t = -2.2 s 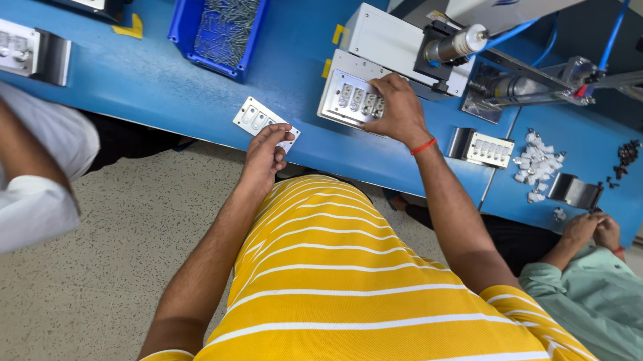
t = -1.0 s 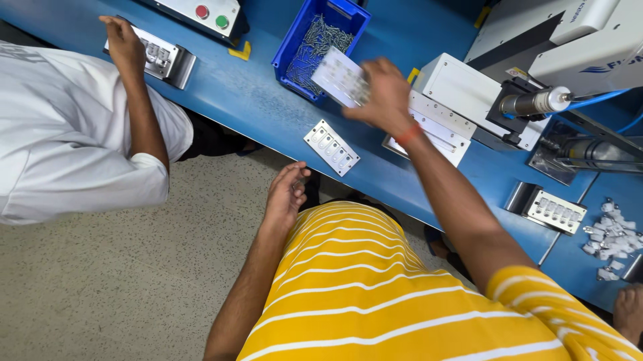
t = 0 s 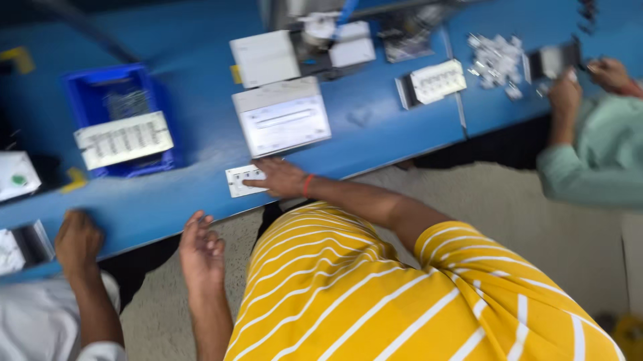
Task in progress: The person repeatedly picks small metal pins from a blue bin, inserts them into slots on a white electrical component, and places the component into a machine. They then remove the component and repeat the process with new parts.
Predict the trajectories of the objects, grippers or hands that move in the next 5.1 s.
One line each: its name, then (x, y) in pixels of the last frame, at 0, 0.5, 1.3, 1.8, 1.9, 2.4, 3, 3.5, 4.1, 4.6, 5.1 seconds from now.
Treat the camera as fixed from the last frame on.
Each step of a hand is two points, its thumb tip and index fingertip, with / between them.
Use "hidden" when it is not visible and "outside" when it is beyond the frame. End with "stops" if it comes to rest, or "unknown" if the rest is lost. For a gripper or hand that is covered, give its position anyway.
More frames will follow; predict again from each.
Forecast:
metal five-slot plate loaded with white components: (124, 140) (124, 140) (124, 140) (124, 140) (124, 140) (124, 140) (124, 140) (98, 137) (92, 93) stops
empty metal five-slot plate: (257, 178) (434, 114) (428, 123) (428, 123) (428, 123) (428, 123) (428, 123) (428, 123) (428, 123) (428, 123) hidden
metal five-slot plate loaded with white components: (438, 81) (438, 81) (375, 106) (261, 130) (262, 130) (278, 121) stops
bunch of small metal pins: hidden hidden hidden hidden hidden hidden hidden hidden hidden (108, 133) (122, 138)
left hand: (193, 222)/(200, 214) (218, 202)/(225, 194) (230, 170)/(231, 167) (231, 153)/(241, 157) (235, 153)/(241, 157) (244, 175)/(245, 171) (228, 195)/(227, 189) (117, 149)/(123, 150) (139, 136)/(117, 130) (109, 127)/(121, 134) (126, 139)/(126, 130)
right hand: (269, 193)/(246, 182) (444, 130)/(421, 114) (378, 129)/(365, 88) (270, 150)/(250, 109) (273, 155)/(251, 111) (338, 68)/(338, 62) outside (338, 146)/(334, 130) (336, 166)/(332, 152) (331, 165)/(326, 154) (328, 167)/(323, 156)

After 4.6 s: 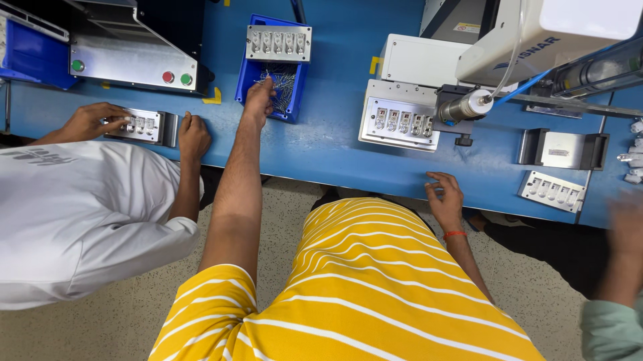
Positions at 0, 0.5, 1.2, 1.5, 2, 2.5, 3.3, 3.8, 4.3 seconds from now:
bunch of small metal pins: (266, 80) (272, 89) (273, 87) (283, 92) (375, 156) (384, 165) (405, 164) (398, 152) (387, 157)
left hand: (269, 77)/(274, 85) (275, 90)/(278, 84) (276, 86)/(285, 84) (291, 96)/(300, 97) (376, 163)/(384, 167) (380, 178)/(381, 181) (399, 167)/(414, 177) (387, 147)/(400, 146) (367, 157)/(379, 156)
right hand: (427, 186)/(427, 174) (423, 186)/(423, 175) (419, 189)/(419, 178) (414, 189)/(413, 180) (381, 165)/(385, 147) (390, 168)/(389, 160) (413, 159)/(412, 158) (400, 156)/(402, 149) (399, 167)/(398, 160)

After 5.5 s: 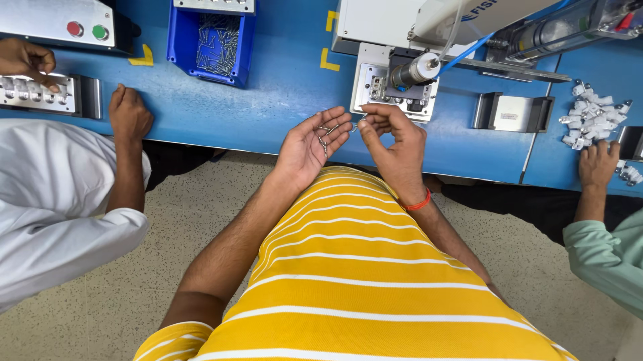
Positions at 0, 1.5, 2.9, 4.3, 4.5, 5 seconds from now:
bunch of small metal pins: (325, 138) (215, 73) (339, 146) (344, 136) (359, 135) (350, 127)
left hand: (318, 113)/(340, 110) (196, 44)/(208, 50) (344, 143)/(350, 130) (348, 137)/(359, 137) (361, 138)/(366, 139) (332, 140)/(335, 129)
right hand: (360, 124)/(363, 107) (442, 115)/(447, 110) (394, 140)/(397, 131) (375, 110)/(377, 96) (366, 138)/(367, 127) (373, 94)/(376, 88)

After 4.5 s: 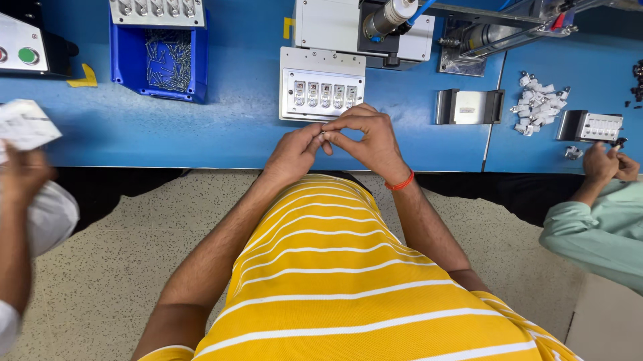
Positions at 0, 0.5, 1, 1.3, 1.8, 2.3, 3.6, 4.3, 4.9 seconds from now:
metal five-slot plate loaded with white components: (325, 95) (325, 95) (325, 95) (325, 95) (325, 95) (325, 95) (325, 95) (274, 92) (152, 32)
bunch of small metal pins: (321, 134) (311, 127) (301, 119) (302, 126) (326, 86) (314, 85) hidden hidden hidden
left hand: (324, 137)/(329, 137) (296, 140)/(298, 129) (299, 139)/(297, 104) (304, 139)/(305, 93) (282, 121)/(268, 87) (277, 129)/(270, 100) (264, 131)/(271, 125) (279, 118)/(274, 101) (151, 42)/(161, 37)
right hand: (328, 137)/(328, 126) (332, 91)/(334, 85) (311, 126)/(311, 112) (302, 132)/(307, 124) (326, 93)/(328, 83) (314, 89)/(315, 78) (300, 91)/(303, 78) (279, 119)/(275, 66) (293, 154)/(287, 136)

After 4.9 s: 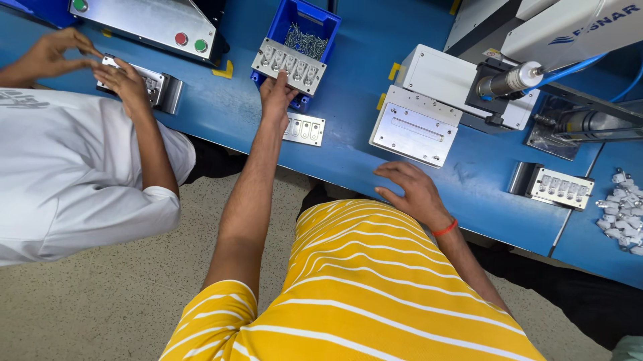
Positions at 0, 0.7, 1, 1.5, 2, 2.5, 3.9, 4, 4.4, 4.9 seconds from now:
metal five-slot plate loaded with white components: (288, 66) (283, 69) (283, 69) (283, 69) (283, 69) (283, 69) (283, 69) (283, 69) (283, 69) (269, 50)
empty metal five-slot plate: (296, 128) (293, 130) (352, 157) (513, 231) (542, 235) stops
metal five-slot plate loaded with white components: (562, 189) (562, 189) (562, 189) (562, 189) (555, 196) (487, 180) (406, 137) stops
left hand: (281, 72)/(289, 70) (285, 133)/(263, 120) (332, 156)/(321, 139) (330, 173)/(331, 166) (327, 172)/(329, 168) (344, 156)/(336, 147) (342, 167)/(334, 158) (331, 173)/(324, 165) (295, 140)/(293, 132) (273, 76)/(269, 73)
right hand: (375, 190)/(375, 174) (379, 195)/(381, 177) (350, 182)/(356, 156) (495, 238)/(497, 218) (526, 211)/(536, 176) (458, 200)/(472, 157) (503, 41)/(512, 29) (502, 33)/(506, 22) (478, 139)/(483, 133) (403, 208)/(424, 184)

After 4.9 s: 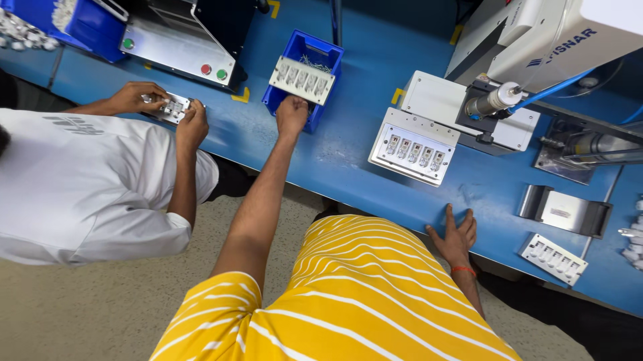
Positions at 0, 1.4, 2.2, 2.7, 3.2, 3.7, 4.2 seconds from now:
metal five-slot plate loaded with white components: (301, 80) (321, 61) stops
bunch of small metal pins: hidden (306, 98) (307, 108) (320, 131) (379, 176) (406, 189) (447, 208)
left hand: (305, 102)/(302, 100) (307, 87)/(310, 92) (297, 94)/(313, 94) (314, 117)/(325, 111) (374, 161)/(389, 163) (397, 178)/(410, 181) (427, 201)/(437, 202)
right hand: (426, 229)/(448, 206) (430, 228)/(457, 206) (430, 229)/(458, 206) (427, 228)/(456, 203) (400, 210)/(407, 192) (407, 208)/(406, 197) (445, 213)/(448, 206)

